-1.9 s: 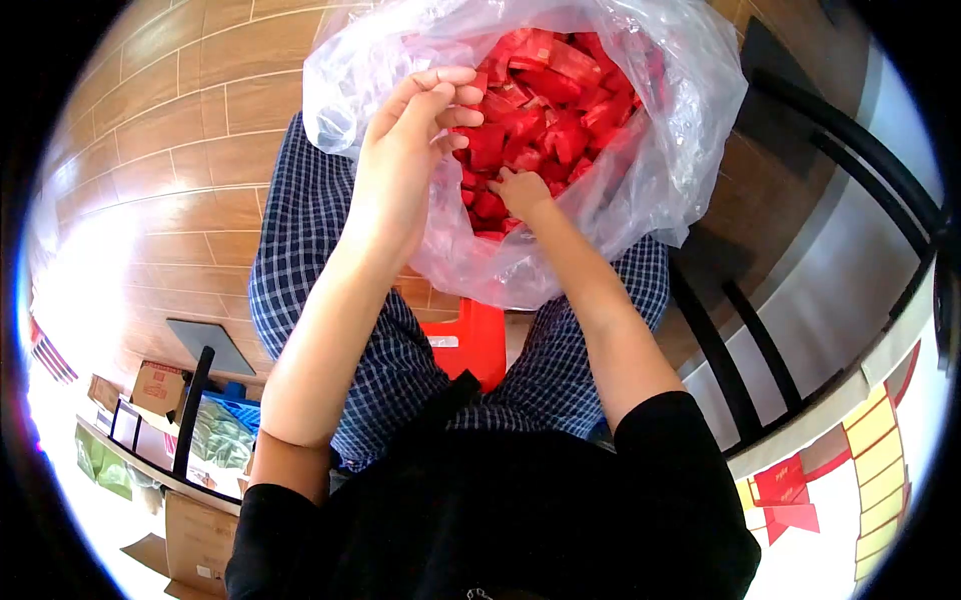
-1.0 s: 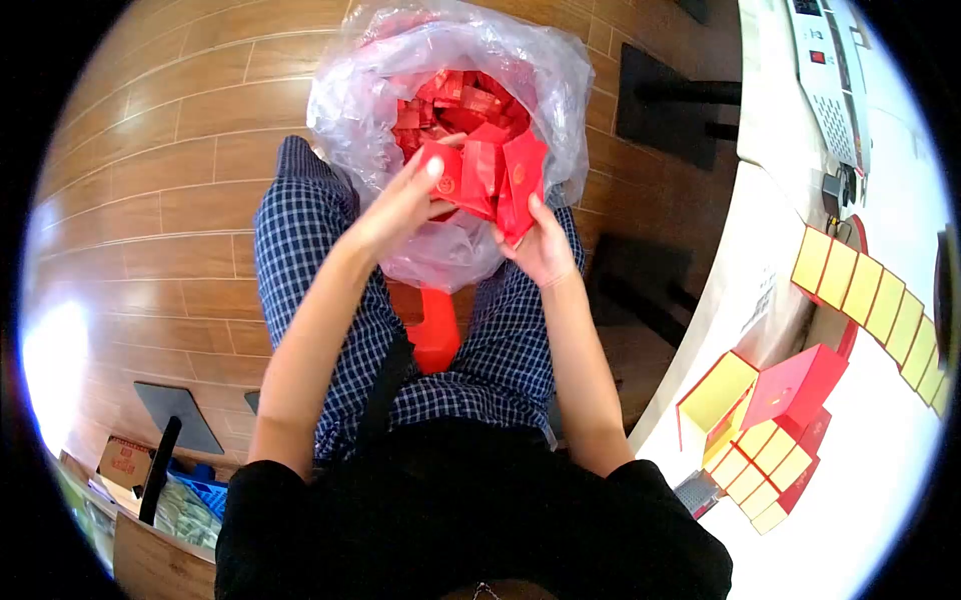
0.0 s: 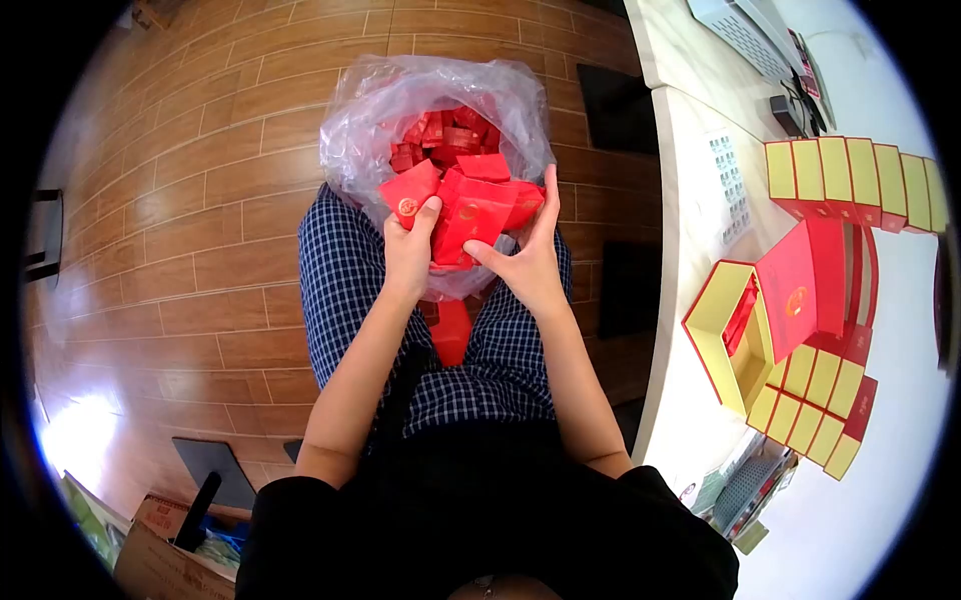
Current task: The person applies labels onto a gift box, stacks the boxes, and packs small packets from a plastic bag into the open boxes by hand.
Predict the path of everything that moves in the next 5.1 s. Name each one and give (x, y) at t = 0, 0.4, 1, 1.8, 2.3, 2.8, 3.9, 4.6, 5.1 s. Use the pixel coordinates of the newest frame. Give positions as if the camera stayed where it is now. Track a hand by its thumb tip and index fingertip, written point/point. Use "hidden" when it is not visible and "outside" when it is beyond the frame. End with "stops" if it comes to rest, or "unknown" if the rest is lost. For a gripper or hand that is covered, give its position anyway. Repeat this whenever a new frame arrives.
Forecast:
bunch of red tea packets: (463, 210) (472, 233) (478, 256) (444, 295) (445, 293) (501, 307) (474, 270) (452, 281) (469, 345)
left hand: (429, 195)/(440, 197) (449, 207)/(461, 213) (421, 225)/(429, 202) (445, 264)/(437, 208) (399, 207)/(442, 202) (322, 190)/(359, 164) (497, 302)/(419, 223) (440, 246)/(430, 228) (477, 342)/(448, 286)
right hand: (469, 242)/(544, 171) (492, 233)/(512, 212) (510, 258)/(522, 239) (455, 307)/(452, 274) (474, 298)/(453, 274) (521, 300)/(489, 282) (515, 255)/(495, 244) (460, 311)/(486, 252) (480, 327)/(475, 292)

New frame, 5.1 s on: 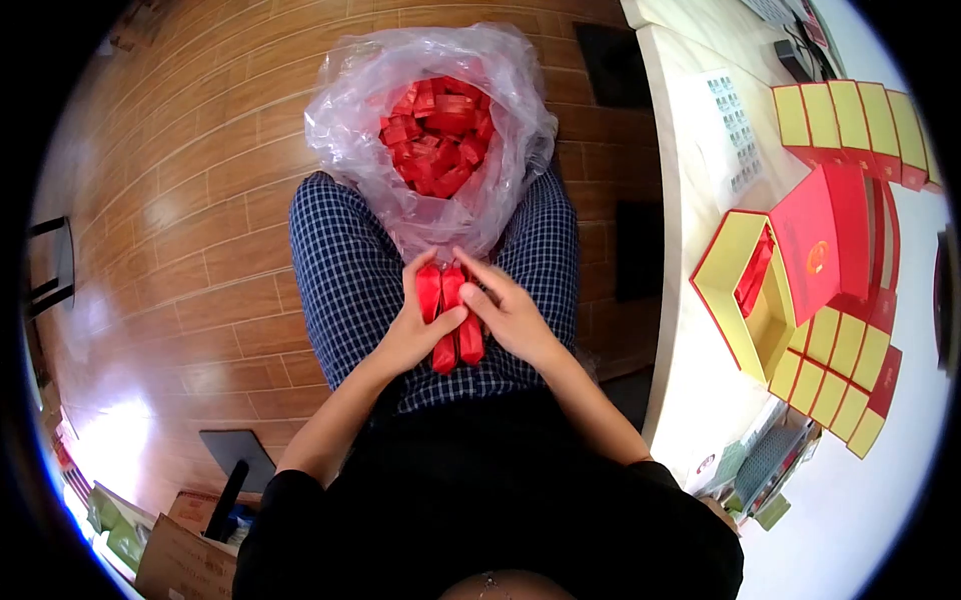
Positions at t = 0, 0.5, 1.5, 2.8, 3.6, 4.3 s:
bunch of red tea packets: (449, 312) (798, 349) (768, 324) (734, 249) hidden hidden
left hand: (463, 308)/(432, 252) (756, 347)/(774, 264) (780, 283)/(791, 267) (444, 157)/(445, 142) (342, 106)/(351, 101) (364, 79)/(375, 78)
right hand: (465, 292)/(459, 256) (781, 328)/(799, 280) (774, 294)/(799, 285) (498, 149)/(507, 120) (438, 227)/(438, 213) (460, 140)/(478, 121)

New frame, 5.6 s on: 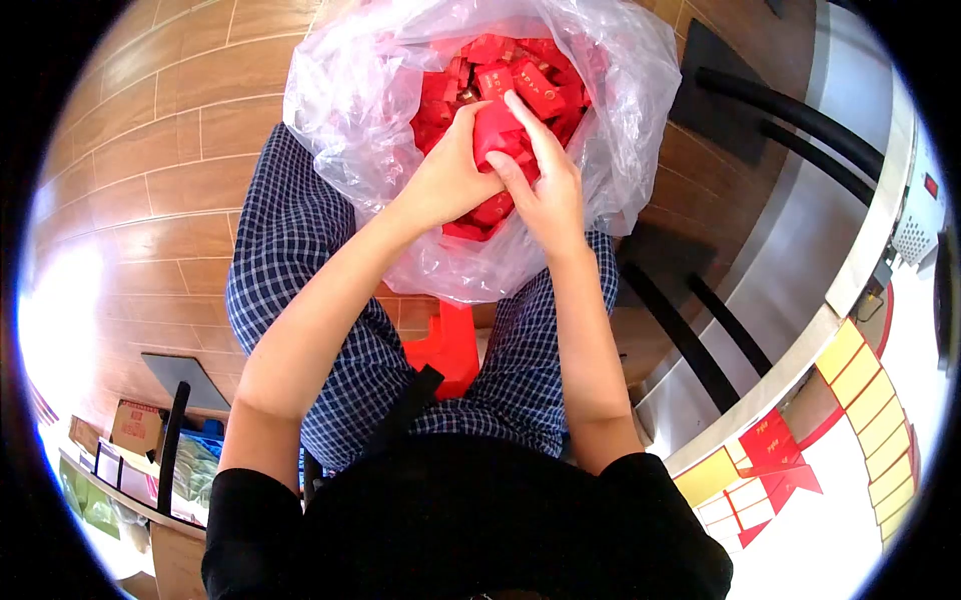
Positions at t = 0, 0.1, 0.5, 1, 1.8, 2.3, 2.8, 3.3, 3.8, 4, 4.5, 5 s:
bunch of red tea packets: (499, 135) (496, 136) (441, 108) (421, 94) (440, 106) (467, 120) (429, 98) (476, 159) (508, 429) (578, 500) (705, 555) (701, 499)
left hand: (514, 171)/(487, 103) (509, 175)/(488, 104) (476, 128)/(426, 99) (450, 90)/(416, 87) (485, 111)/(427, 98) (498, 119)/(437, 89) (465, 90)/(407, 92) (503, 145)/(478, 112) (542, 438)/(524, 353) (603, 506)/(609, 442) (696, 566)/(743, 542) (723, 505)/(735, 485)
right hand: (493, 159)/(522, 104) (491, 158)/(509, 114) (514, 101)/(531, 94) (516, 128)/(513, 117) (517, 95)/(526, 93) (488, 145)/(472, 156) (479, 127)/(500, 85) (568, 182)/(557, 162) (515, 465)/(529, 472) (550, 518)/(561, 528) (712, 563)/(736, 551) (728, 500)/(733, 481)

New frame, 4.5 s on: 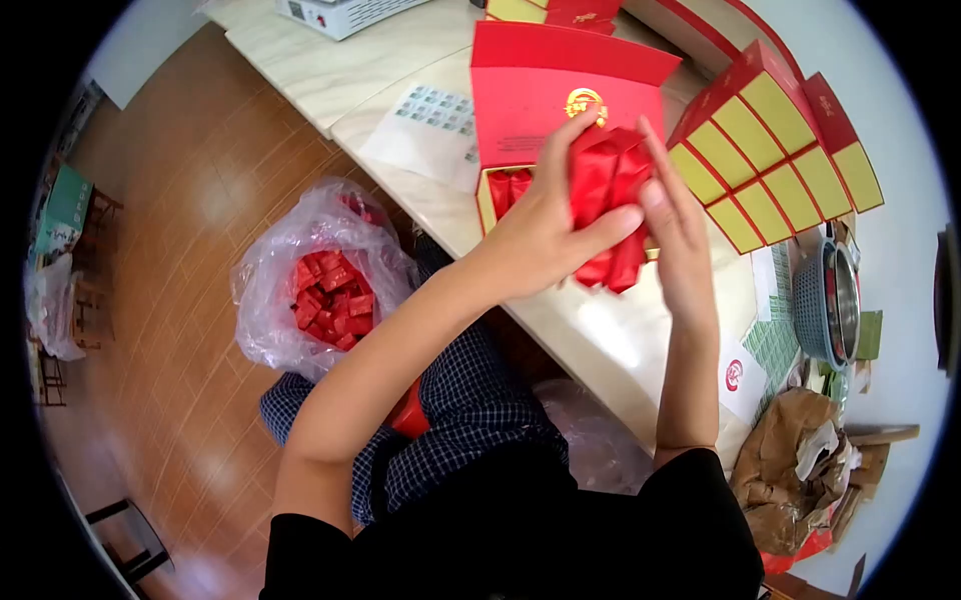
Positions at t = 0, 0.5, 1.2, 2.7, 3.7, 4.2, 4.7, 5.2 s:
bunch of red tea packets: (608, 202) (631, 217) (615, 231) hidden hidden hidden hidden hidden
left hand: (631, 220)/(583, 119) (635, 175)/(603, 158) (618, 175)/(607, 162) (252, 308)/(256, 297) (264, 293)/(275, 295) (285, 294)/(277, 294) (288, 301)/(276, 294) (287, 295)/(277, 287)
right hand: (643, 180)/(640, 125) (648, 166)/(629, 161) (623, 187)/(630, 172) (314, 281)/(312, 269) (300, 283)/(303, 293) (284, 294)/(286, 290) (271, 288)/(270, 284) (272, 281)/(272, 279)

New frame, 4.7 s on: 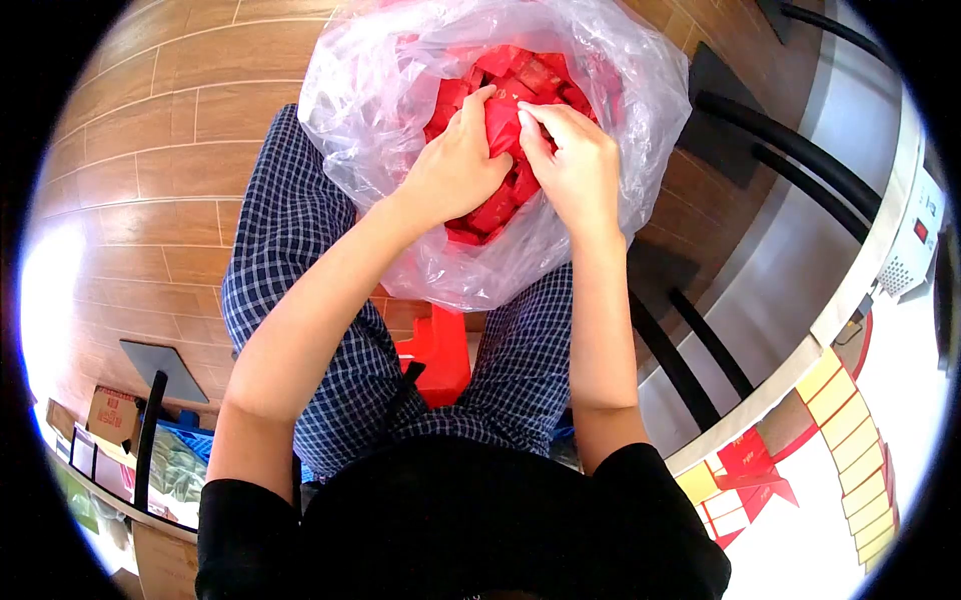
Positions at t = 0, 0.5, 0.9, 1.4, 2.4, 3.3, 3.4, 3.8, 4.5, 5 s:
bunch of red tea packets: (505, 123) (507, 127) (451, 75) (441, 75) (425, 52) (483, 102) (482, 105) (434, 48) (574, 232) (588, 452)
left hand: (500, 154)/(485, 92) (518, 160)/(507, 93) (480, 71)/(437, 68) (478, 84)/(440, 67) (474, 51)/(436, 54) (516, 89)/(484, 81) (516, 96)/(483, 81) (474, 56)/(425, 47) (602, 251)/(557, 154) (617, 485)/(600, 397)
right hand: (522, 123)/(527, 111) (535, 112)/(536, 101) (468, 177)/(491, 153) (519, 158)/(487, 151) (479, 123)/(487, 114) (515, 161)/(512, 147) (511, 161)/(507, 146) (465, 144)/(473, 132) (640, 203)/(633, 193) (588, 521)/(621, 510)

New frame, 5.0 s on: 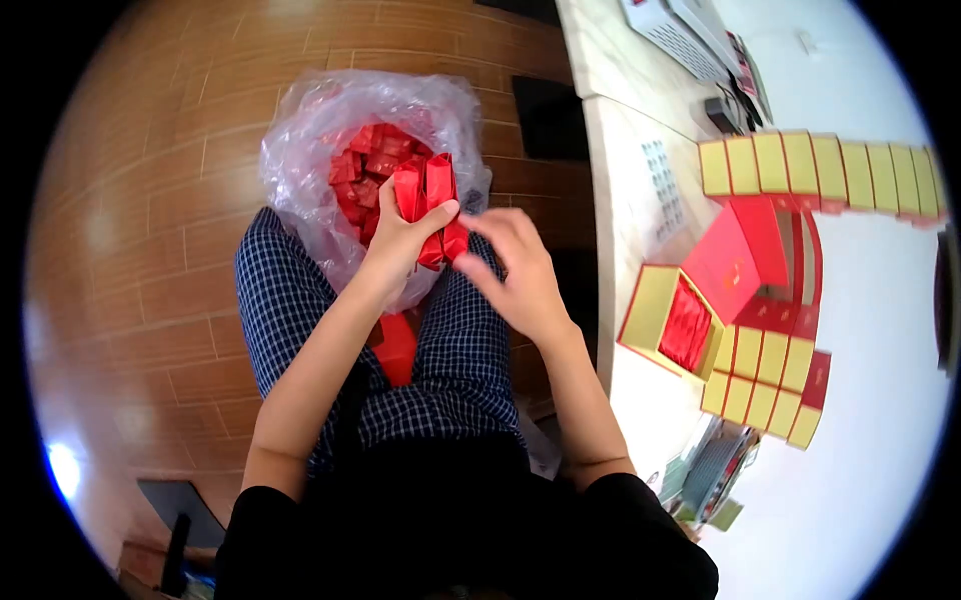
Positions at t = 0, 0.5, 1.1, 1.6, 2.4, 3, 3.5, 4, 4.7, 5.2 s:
bunch of red tea packets: (429, 207) (657, 303) (747, 360) (736, 362) (721, 358) (704, 359) (699, 357) (698, 342) hidden hidden
left hand: (456, 205)/(415, 174) (688, 334)/(675, 236) (762, 364)/(759, 320) (758, 348)/(744, 321) (743, 340)/(725, 318) (734, 331)/(727, 321) (720, 330)/(725, 324) (688, 305)/(685, 260) (448, 197)/(454, 183) (296, 123)/(304, 117)
right hand: (464, 253)/(474, 217) (700, 362)/(705, 335) (769, 359)/(763, 340) (763, 347)/(748, 337) (752, 342)/(736, 331) (734, 336)/(725, 338) (720, 342)/(718, 336) (713, 327)/(709, 330) (719, 306)/(722, 288) (359, 235)/(365, 214)

